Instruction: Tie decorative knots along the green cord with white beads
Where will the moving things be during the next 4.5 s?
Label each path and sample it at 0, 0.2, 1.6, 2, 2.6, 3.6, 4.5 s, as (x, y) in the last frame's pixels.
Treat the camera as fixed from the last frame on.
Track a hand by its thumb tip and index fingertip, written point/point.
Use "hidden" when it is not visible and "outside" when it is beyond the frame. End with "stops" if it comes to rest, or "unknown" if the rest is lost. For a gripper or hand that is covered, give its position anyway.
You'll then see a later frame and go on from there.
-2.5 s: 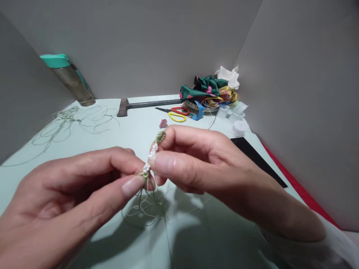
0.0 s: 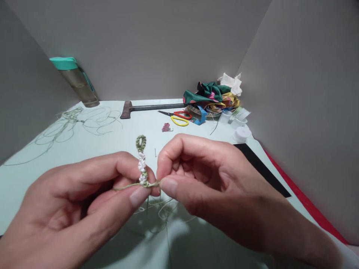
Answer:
green knotted cord with white beads: (143, 170) (142, 169) (147, 169) (146, 171) (148, 170) (154, 182) (162, 177)
left hand: (140, 181)/(130, 195) (148, 185)/(131, 203) unknown
right hand: (159, 185)/(164, 187) (161, 186)/(162, 186) (155, 180)/(164, 187) (152, 181)/(167, 187) (147, 176)/(155, 173) unknown

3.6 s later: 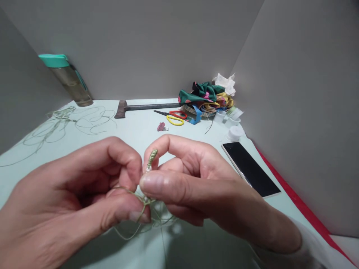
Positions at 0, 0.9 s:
green knotted cord with white beads: (147, 178) (155, 173)
left hand: (140, 196)/(129, 193) (152, 203)/(124, 197)

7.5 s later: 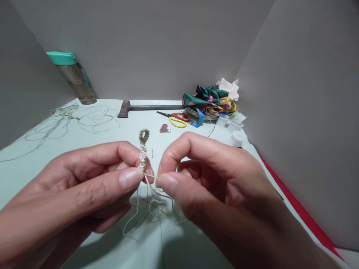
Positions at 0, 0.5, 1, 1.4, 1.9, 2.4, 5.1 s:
green knotted cord with white beads: (143, 158) (140, 157) (141, 150) (141, 152) (140, 151) (139, 158) (151, 164)
right hand: (157, 176)/(170, 196) (166, 174)/(172, 201) unknown

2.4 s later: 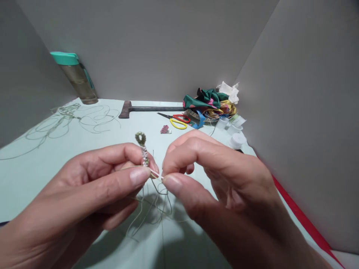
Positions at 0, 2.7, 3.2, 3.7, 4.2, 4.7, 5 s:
green knotted cord with white beads: (145, 158) (158, 164) (156, 165) (160, 163) (155, 163) (144, 157) (144, 159)
left hand: (143, 165)/(142, 176) (129, 165)/(141, 157) (152, 194)/(147, 197) unknown

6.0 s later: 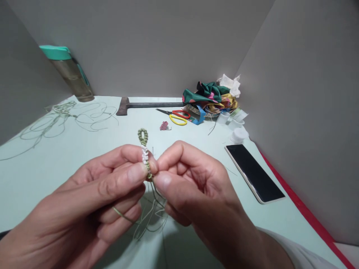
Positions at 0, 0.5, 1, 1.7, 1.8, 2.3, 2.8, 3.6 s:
green knotted cord with white beads: (146, 158) (147, 162) (162, 174) (156, 167) (156, 167) (154, 173) (154, 158) (154, 158)
left hand: (133, 170)/(125, 167) (137, 170)/(126, 181) (157, 175)/(156, 174) (155, 176)/(155, 181) (151, 177)/(151, 184) (152, 177)/(145, 197) (157, 160)/(147, 177) (158, 162)/(150, 171)
right hand: (155, 178)/(168, 182) (154, 172)/(161, 156) (163, 162)/(170, 161) (160, 153)/(165, 161) (159, 153)/(165, 163) (153, 160)/(159, 167) (148, 149)/(155, 152) (157, 156)/(153, 156)

